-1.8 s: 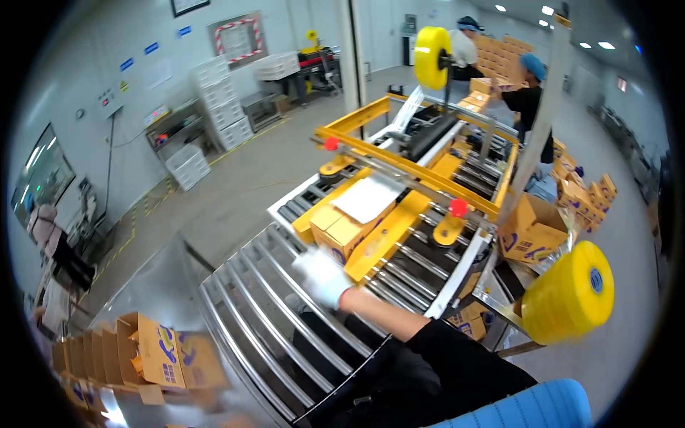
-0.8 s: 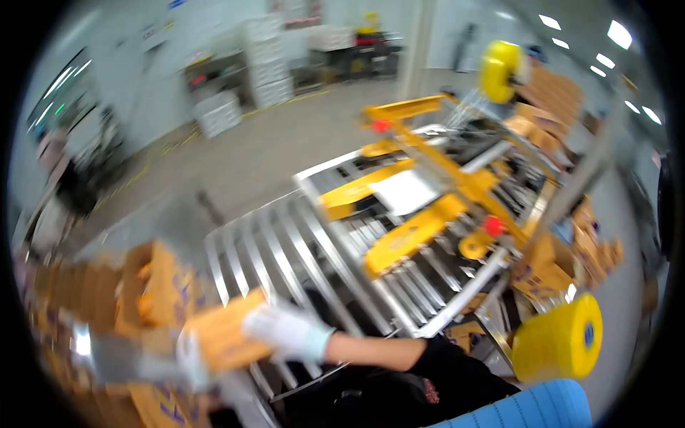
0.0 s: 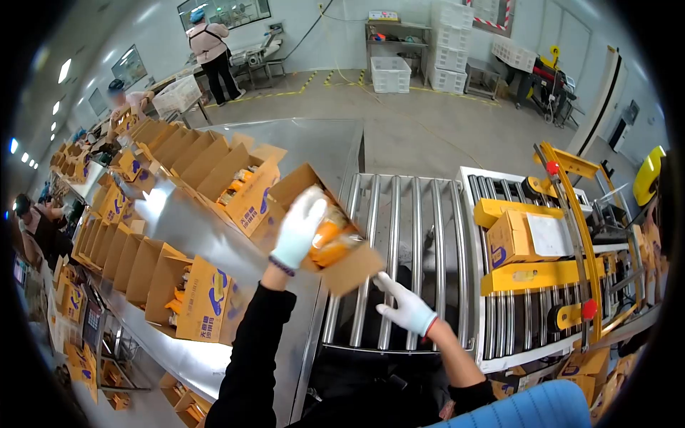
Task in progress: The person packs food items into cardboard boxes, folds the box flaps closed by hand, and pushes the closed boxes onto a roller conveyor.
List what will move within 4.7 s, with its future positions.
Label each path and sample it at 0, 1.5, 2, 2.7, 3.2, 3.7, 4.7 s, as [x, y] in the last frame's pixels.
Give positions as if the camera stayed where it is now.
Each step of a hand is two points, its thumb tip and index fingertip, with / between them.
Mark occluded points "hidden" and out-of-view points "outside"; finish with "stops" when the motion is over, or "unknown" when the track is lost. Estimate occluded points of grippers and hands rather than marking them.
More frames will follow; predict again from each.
orange cardboard snack box: [244, 190] [219, 222] [277, 292] [466, 247] [475, 259] [475, 259] hidden
orange cardboard snack box: [214, 174] [214, 174] [214, 174] [214, 174] [336, 248] [350, 245] [511, 247]
orange cardboard snack box: [193, 297] [193, 297] [193, 297] [193, 297] [193, 297] [193, 297] [242, 296]
left hand: [317, 204]/[309, 196] [271, 232]/[269, 233] [339, 244]/[330, 247] [422, 272]/[421, 258] [311, 280]/[307, 275] [339, 226]/[324, 222] [270, 324]/[269, 317]
right hand: [387, 302]/[392, 268] [412, 261]/[417, 237] [373, 281]/[366, 248] [448, 251]/[462, 216] [372, 284]/[382, 242] [374, 259]/[385, 209] [365, 305]/[373, 260]

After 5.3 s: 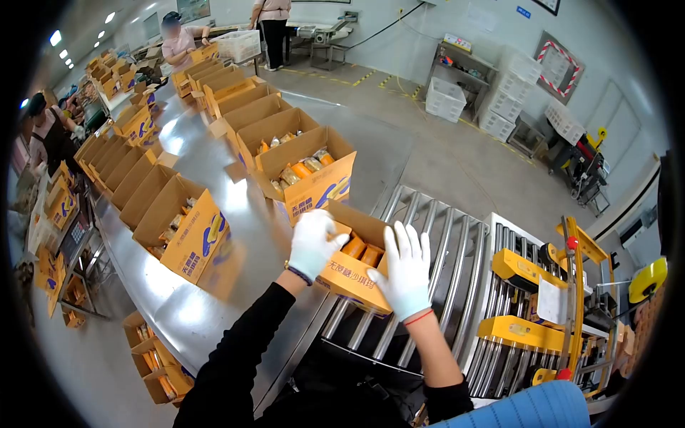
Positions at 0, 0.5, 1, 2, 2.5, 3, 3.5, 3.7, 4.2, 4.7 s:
orange cardboard snack box: [353, 257] [500, 278] [525, 293] hidden hidden hidden hidden hidden hidden hidden
orange cardboard snack box: [307, 173] [307, 173] [330, 182] [459, 271] [522, 297] [522, 297] hidden hidden hidden hidden
orange cardboard snack box: [184, 228] [184, 228] [184, 228] [184, 228] [223, 256] [340, 260] [384, 265] [492, 280] [515, 315] [515, 315]
orange cardboard snack box: [148, 198] [148, 198] [148, 198] [148, 198] [148, 198] [148, 198] [148, 198] [148, 198] [213, 228] [360, 254]
left hand: [345, 240]/[332, 235] [464, 282]/[461, 267] [333, 205]/[324, 203] [434, 256]/[427, 243] [266, 263]/[262, 249] [349, 245]/[340, 246] [383, 245]/[371, 229] [462, 293]/[461, 271] [236, 258]/[235, 252] [357, 247]/[351, 245]
right hand: [371, 275]/[384, 236] [453, 285]/[477, 250] [432, 299]/[436, 278] [435, 294]/[462, 257] [453, 286]/[452, 270] [383, 293]/[385, 261] [403, 308]/[428, 263] [459, 281]/[477, 252] [432, 291]/[447, 267] [383, 287]/[383, 261]

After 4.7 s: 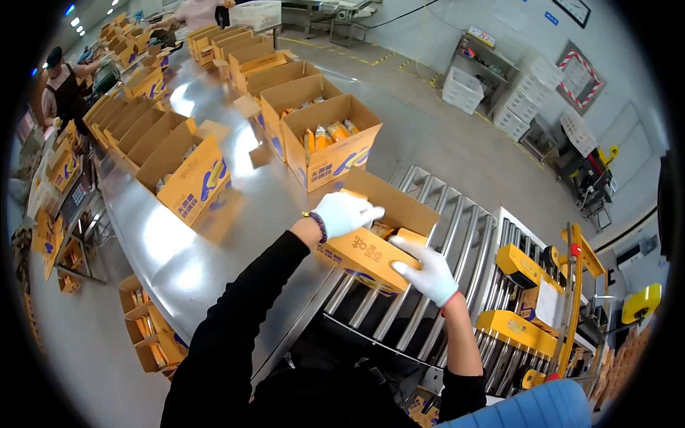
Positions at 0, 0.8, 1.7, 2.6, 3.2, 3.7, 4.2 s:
orange cardboard snack box: [375, 230] [480, 266] [490, 261] [452, 229] [478, 253] [500, 271] [517, 290]
orange cardboard snack box: [184, 171] [184, 171] [184, 171] [184, 171] [184, 171] [184, 171] [300, 225]
left hand: [372, 223]/[366, 220] [473, 279]/[449, 271] [479, 294]/[463, 289] [390, 337]/[389, 337] [369, 301]/[372, 301] [362, 311]/[364, 310] [372, 220]/[375, 200]
right hand: [396, 265]/[398, 239] [482, 240]/[498, 226] [471, 257]/[503, 246] [411, 231]/[431, 200] [450, 254]/[473, 241] [483, 273]/[504, 264] outside

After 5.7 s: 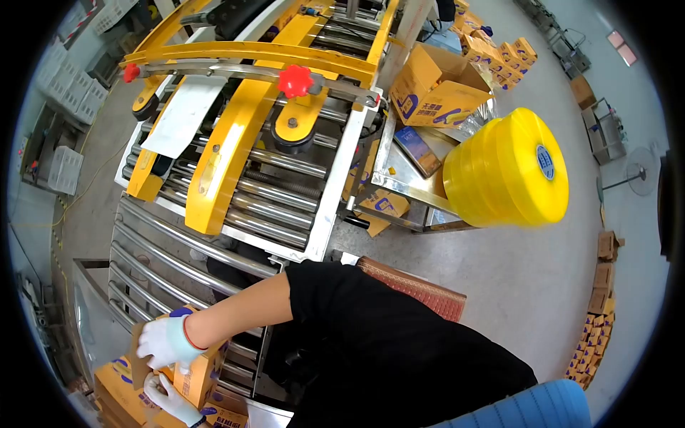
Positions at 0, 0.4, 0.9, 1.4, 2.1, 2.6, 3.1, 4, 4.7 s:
orange cardboard snack box: [184, 361] [163, 347] [117, 256] [106, 284] hidden hidden hidden hidden hidden
orange cardboard snack box: outside outside outside outside [161, 420] [131, 269] [135, 224] hidden hidden
orange cardboard snack box: [121, 391] [121, 391] [121, 391] [121, 391] [121, 391] [121, 391] [114, 384] [130, 295] [108, 298]
orange cardboard snack box: outside outside outside outside outside outside outside outside [180, 425]
left hand: [162, 378]/[151, 376] [153, 367]/[152, 360] [170, 361]/[142, 360] [151, 426]/outside [161, 398]/[158, 402] [137, 298]/[131, 293] [122, 358]/[126, 362] [107, 281]/[118, 283] [159, 423]/[147, 423]
right hand: [185, 374]/[160, 366] [194, 335]/[153, 330] [154, 244]/[123, 232] [222, 400]/[168, 380] [167, 399]/[139, 392] [163, 281]/[121, 264] [171, 293]/[139, 290] [168, 266]/[122, 251] [222, 379]/[169, 382]

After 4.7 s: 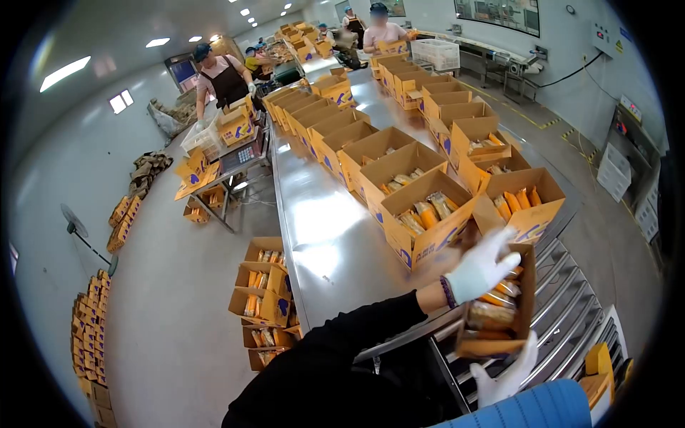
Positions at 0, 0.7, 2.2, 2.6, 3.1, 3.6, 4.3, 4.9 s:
orange cardboard snack box: [498, 300] [522, 308] hidden hidden hidden hidden hidden hidden
orange cardboard snack box: [522, 205] [522, 205] [569, 306] [563, 307] [590, 347] [614, 363] [614, 363] hidden
orange cardboard snack box: [426, 217] [426, 217] [426, 217] [426, 217] [426, 217] [478, 254] [487, 292] [596, 373]
left hand: [511, 271]/[513, 243] [531, 287]/[532, 267] [538, 325]/[534, 307] [543, 301]/[544, 267] [571, 330]/[569, 319] [473, 283]/[476, 275] [455, 269]/[452, 256] [560, 284]/[571, 259]
right hand: [485, 371]/[529, 340] [523, 349]/[560, 325] [549, 365]/[565, 349] [540, 330]/[559, 310] [548, 367]/[585, 340] [530, 350]/[567, 326] [470, 333]/[501, 294] [573, 367]/[599, 349]

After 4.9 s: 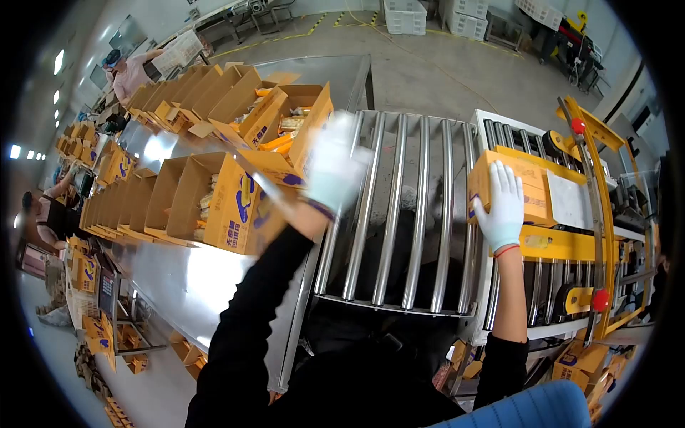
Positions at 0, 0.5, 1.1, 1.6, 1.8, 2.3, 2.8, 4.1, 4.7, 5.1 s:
orange cardboard snack box: [512, 190] [551, 204] hidden hidden hidden hidden hidden hidden hidden hidden
orange cardboard snack box: [291, 128] [406, 174] [436, 165] [513, 184] [540, 197] [540, 197] hidden hidden hidden hidden
orange cardboard snack box: [248, 110] [248, 110] [248, 110] [248, 110] [299, 118] [398, 179] [400, 183] hidden hidden hidden
orange cardboard snack box: [219, 96] [219, 96] [219, 96] [219, 96] [219, 96] [219, 96] [219, 96] [364, 196] hidden hidden
orange cardboard snack box: [214, 201] [214, 201] [214, 201] [214, 201] [214, 201] [214, 201] [214, 201] [214, 201] [214, 201] [239, 193]
left hand: [370, 157]/[361, 127] [349, 128]/[339, 110] [430, 126]/[415, 123] [352, 144]/[338, 131] [301, 143]/[299, 143] [358, 208]/[360, 177] [381, 154]/[366, 137] [328, 183]/[315, 187] [451, 210]/[449, 203] [260, 218]/[259, 213]
right hand: [480, 199]/[493, 164] [397, 225]/[399, 197] [428, 223]/[459, 174] [477, 204]/[500, 166] [431, 215]/[441, 181] [408, 222]/[399, 202] [419, 203]/[437, 150] [381, 229]/[375, 191] [457, 203]/[460, 166] [413, 221]/[427, 181]

